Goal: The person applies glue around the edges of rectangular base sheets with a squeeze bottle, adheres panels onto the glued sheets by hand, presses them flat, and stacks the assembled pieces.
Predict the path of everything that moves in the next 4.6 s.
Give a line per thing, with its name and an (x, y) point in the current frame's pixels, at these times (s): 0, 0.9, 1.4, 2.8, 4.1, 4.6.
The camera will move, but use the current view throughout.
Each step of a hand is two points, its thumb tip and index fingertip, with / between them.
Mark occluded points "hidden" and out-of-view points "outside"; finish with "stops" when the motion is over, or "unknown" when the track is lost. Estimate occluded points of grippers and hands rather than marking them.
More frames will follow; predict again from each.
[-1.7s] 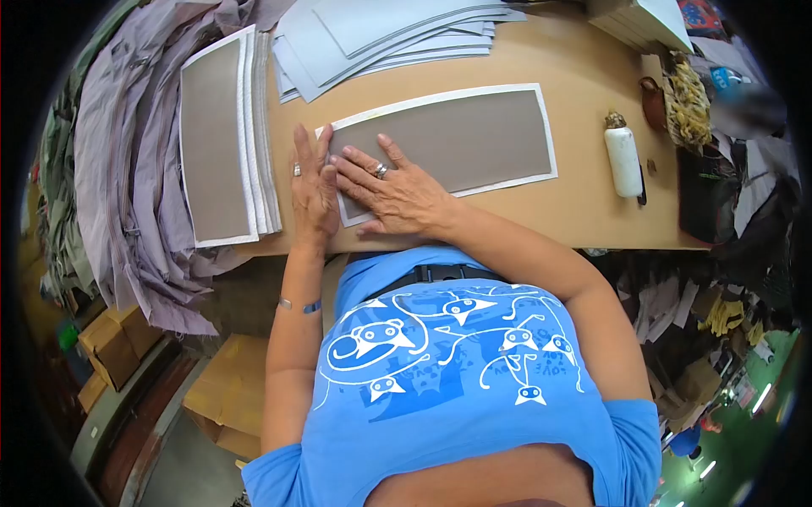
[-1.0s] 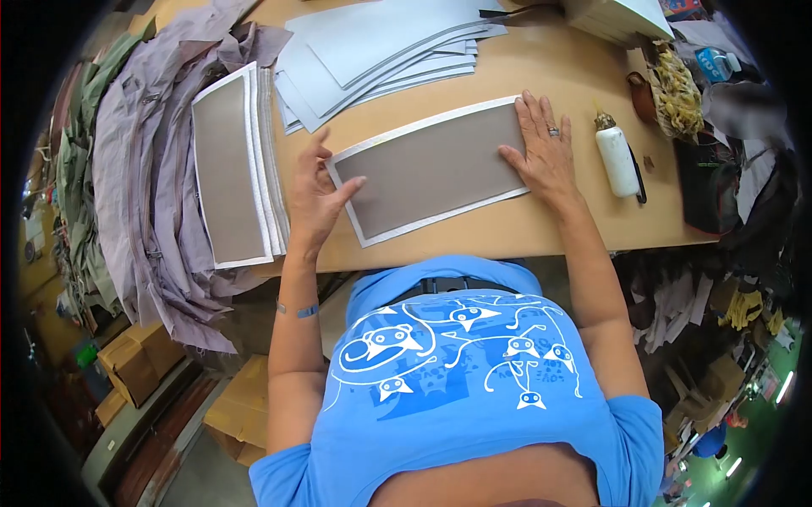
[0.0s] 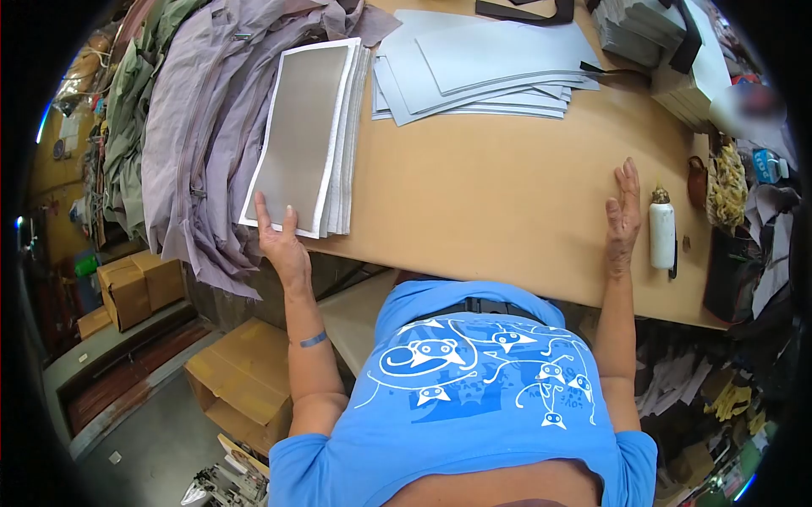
white base sheet: hidden (725, 77) (721, 67) (507, 204) (527, 208) (527, 208)
short black strap: (612, 71) (612, 71) (612, 71) (612, 71) (669, 112) (660, 108)
left hand: (291, 208)/(261, 192) (331, 90)/(307, 63) (350, 129)/(322, 93) (423, 175)/(431, 128) (479, 92)/(487, 69) (479, 79)/(487, 52)
right hand: (608, 197)/(621, 165) (693, 134)/(707, 110) (721, 102)/(719, 97) (545, 185)/(562, 146) (670, 122)/(680, 123) (655, 140)/(659, 137)

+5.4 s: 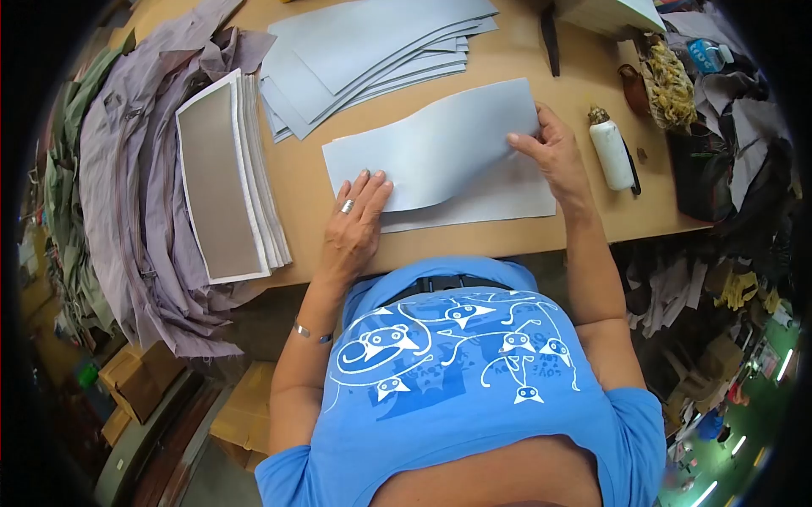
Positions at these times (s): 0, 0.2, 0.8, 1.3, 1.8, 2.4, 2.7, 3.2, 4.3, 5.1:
gray panel with pale blue back: (434, 148) (444, 174) (446, 171) stops
white glue squeeze bottle: (610, 152) (610, 152) (610, 152) (615, 148) (614, 168) (606, 162) (604, 165) (600, 164) (597, 241) (553, 253)
left hand: (372, 212)/(389, 184) (377, 228)/(393, 199) (387, 229)/(388, 192) (425, 225)/(432, 179) (421, 211)/(424, 170) unknown
right hand: (508, 136)/(509, 106) (533, 169)/(535, 150) (548, 176)/(563, 143) (609, 167)/(633, 149) (619, 180)/(629, 160) (609, 175)/(623, 151) (606, 175)/(619, 152) (605, 178)/(618, 156) (598, 255)/(615, 234) (551, 269)/(575, 249)

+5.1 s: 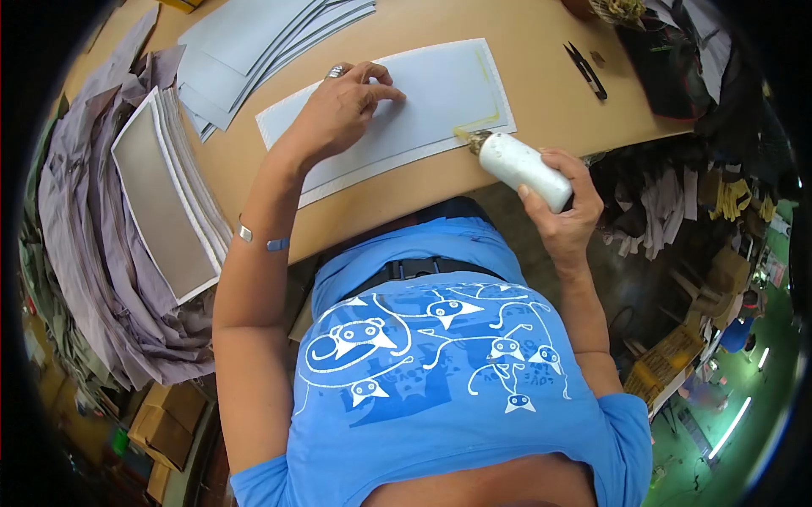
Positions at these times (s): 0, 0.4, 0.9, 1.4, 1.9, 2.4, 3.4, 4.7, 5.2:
white glue squeeze bottle: (521, 170) (447, 177) (350, 201) (462, 125) (539, 83) (511, 86) (303, 132) (319, 179) (301, 132)
left hand: (365, 105)/(396, 101) (361, 98)/(389, 97) (363, 93)/(394, 101) (312, 92)/(335, 71) (267, 138)/(262, 116) (272, 141)/(263, 118) (271, 143)/(248, 113) (252, 141)/(258, 122) (249, 142)/(260, 123)
right hand: (524, 188)/(546, 158) (460, 196)/(471, 158) (374, 215)/(354, 188) (490, 128)/(492, 102) (543, 95)/(561, 81) (517, 101)/(538, 76) (329, 144)/(311, 114) (354, 189)/(324, 162) (326, 143)/(307, 111)

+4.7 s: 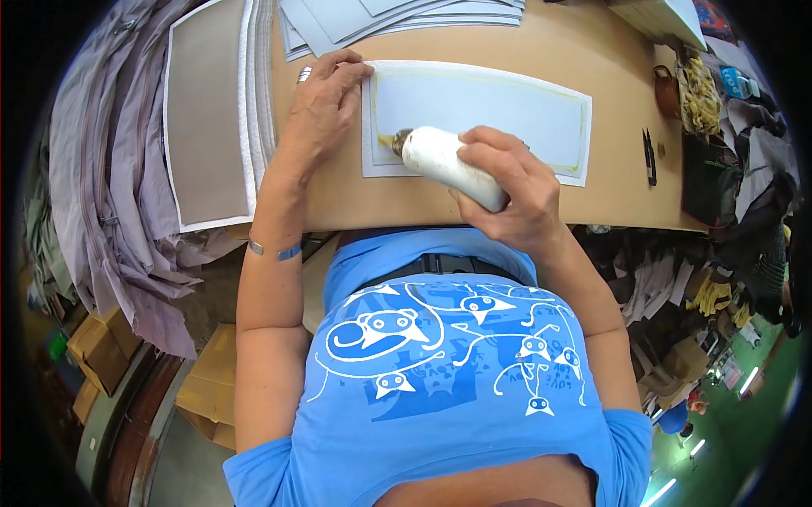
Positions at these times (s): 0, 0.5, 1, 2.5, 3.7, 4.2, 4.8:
white glue squeeze bottle: (452, 166) (451, 109) (567, 166) (623, 167) (644, 144) stops
left hand: (352, 85)/(369, 69) (349, 84)/(369, 71) (389, 106)/(369, 71) (393, 107)/(384, 71) (360, 114)/(362, 106) (363, 108)/(359, 102) (374, 117)/(348, 104)
right hand: (462, 187)/(462, 152) (458, 131)/(467, 94) (564, 183)/(589, 156) (626, 187)/(647, 171) (589, 170)/(603, 149) (601, 152)/(613, 140) (599, 127)/(604, 110)

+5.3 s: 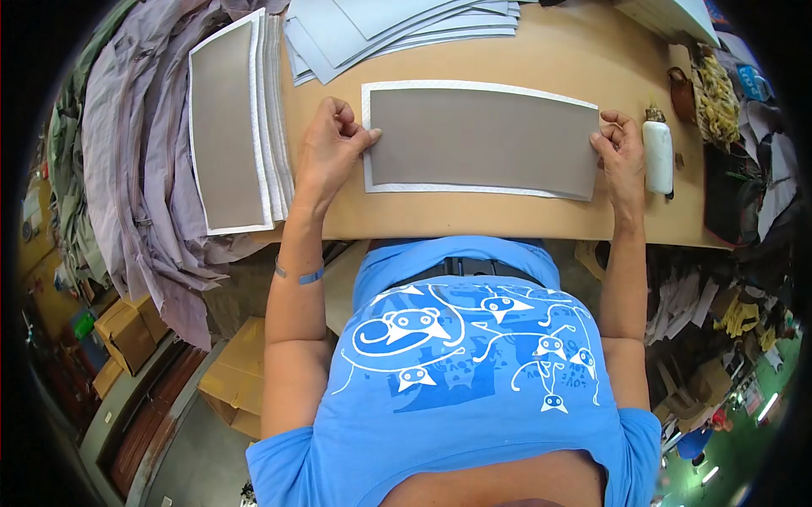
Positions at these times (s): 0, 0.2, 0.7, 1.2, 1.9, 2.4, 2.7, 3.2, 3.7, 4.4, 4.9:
left hand: (374, 132)/(350, 122) (374, 133)/(350, 123) (375, 132)/(349, 127) (374, 133)/(350, 130) (375, 133)/(351, 128) (450, 153)/(456, 110) (460, 162)/(462, 109) (463, 168)/(463, 106) (460, 170)/(460, 109) (448, 151)/(441, 89) (444, 165)/(427, 100)
right hand: (594, 132)/(600, 113) (592, 133)/(600, 114) (589, 135)/(601, 117) (590, 136)/(607, 118) (588, 135)/(604, 117) (588, 135)/(605, 118) (589, 134)/(604, 119) (589, 134)/(606, 119) (515, 144)/(531, 103) (487, 142)/(513, 94) (539, 132)/(568, 95)

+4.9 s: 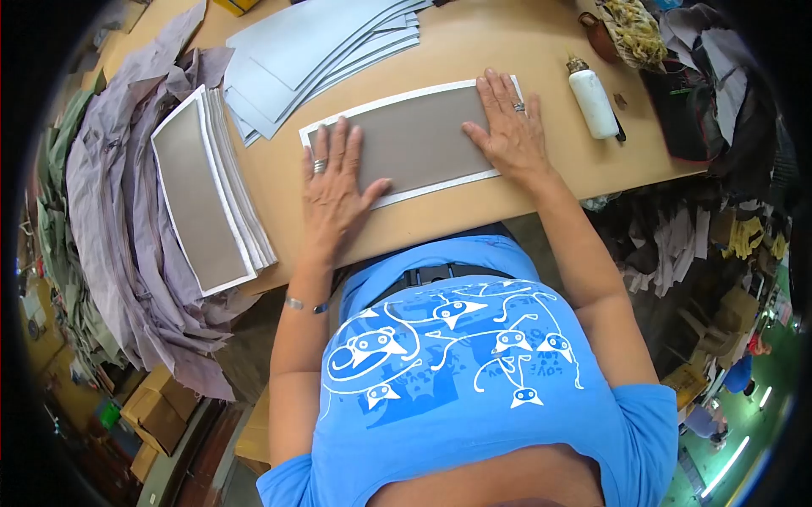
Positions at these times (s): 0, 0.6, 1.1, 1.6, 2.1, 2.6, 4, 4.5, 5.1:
white base sheet: (414, 143) (414, 143) (413, 141) (368, 169) (213, 192) (199, 192) stops
gray panel with pale blue back: (414, 143) (414, 143) (409, 142) (363, 172) (212, 192) (199, 192) stops
white base sheet: hidden hidden outside outside outside hidden outside (318, 215) (398, 152)
right hand: (467, 122)/(483, 78) (470, 111)/(507, 63) (481, 117)/(508, 75) (515, 112)/(525, 72) (493, 120)/(515, 80) outside outside (424, 181)/(412, 164) (490, 97)/(470, 59)

